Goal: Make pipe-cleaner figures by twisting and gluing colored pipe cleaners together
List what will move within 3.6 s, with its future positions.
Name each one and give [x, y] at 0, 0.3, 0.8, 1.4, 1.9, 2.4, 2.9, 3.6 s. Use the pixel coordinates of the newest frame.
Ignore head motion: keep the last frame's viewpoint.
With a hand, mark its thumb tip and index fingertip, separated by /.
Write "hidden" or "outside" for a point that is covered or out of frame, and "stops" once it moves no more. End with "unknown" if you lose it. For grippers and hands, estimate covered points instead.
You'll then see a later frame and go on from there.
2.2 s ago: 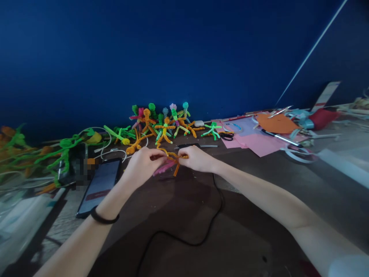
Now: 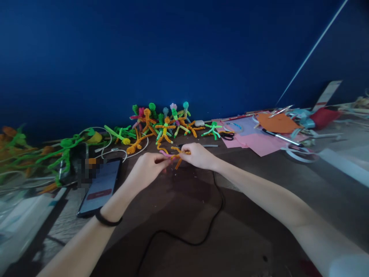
pink and orange pipe-cleaner figure: [174, 157] [173, 151] [172, 166] [175, 160] [174, 146] [172, 167] [174, 169] [175, 156]
left hand: [172, 160]/[171, 167] [173, 163]/[174, 172] [171, 168]/[168, 174] [171, 161]/[171, 168] [172, 160]/[174, 163] [166, 162]/[167, 165] [168, 161]/[169, 161] [172, 159]/[171, 158]
right hand: [180, 155]/[185, 160] [179, 149]/[185, 155] [176, 165]/[179, 168] [181, 156]/[184, 159] [180, 144]/[186, 150] [178, 168]/[178, 170] [182, 168]/[180, 170] [180, 156]/[181, 160]

